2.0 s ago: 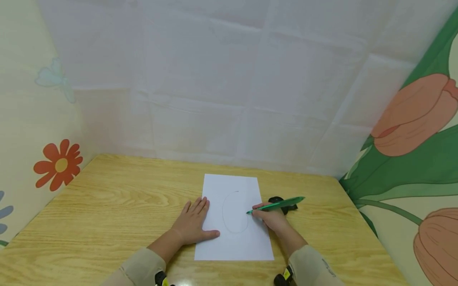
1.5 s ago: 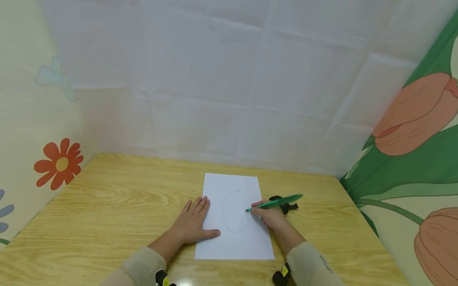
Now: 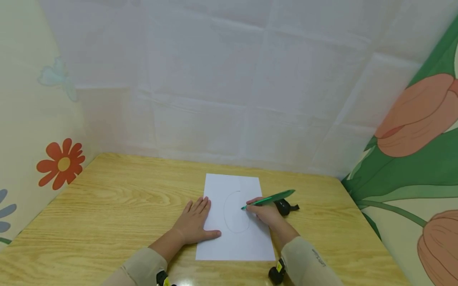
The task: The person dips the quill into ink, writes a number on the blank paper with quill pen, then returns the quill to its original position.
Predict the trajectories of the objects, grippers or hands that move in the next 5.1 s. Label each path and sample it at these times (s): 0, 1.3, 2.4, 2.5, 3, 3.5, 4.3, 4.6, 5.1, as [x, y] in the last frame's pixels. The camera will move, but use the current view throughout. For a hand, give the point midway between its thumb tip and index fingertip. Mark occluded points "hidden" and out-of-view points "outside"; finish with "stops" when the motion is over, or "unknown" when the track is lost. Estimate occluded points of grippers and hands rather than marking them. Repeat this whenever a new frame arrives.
green quill pen: [269, 199] [261, 197] [255, 196] [254, 196] [252, 195] [252, 196] [251, 196] [254, 195] [265, 196]
right hand: [239, 206] [232, 205] [226, 205] [226, 205] [224, 205] [223, 205] [222, 206] [224, 203] [233, 200]

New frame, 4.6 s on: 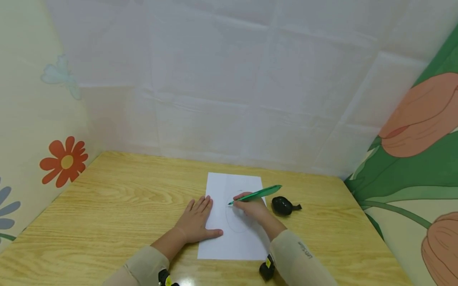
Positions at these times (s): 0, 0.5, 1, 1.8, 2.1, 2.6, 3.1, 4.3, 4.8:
green quill pen: [256, 195] [267, 196] [279, 199] [302, 206] [312, 209] [326, 216] [320, 219] [306, 229] [312, 234]
right hand: [226, 202] [235, 199] [245, 199] [266, 201] [275, 203] [288, 205] [290, 203] [301, 205] [296, 207]

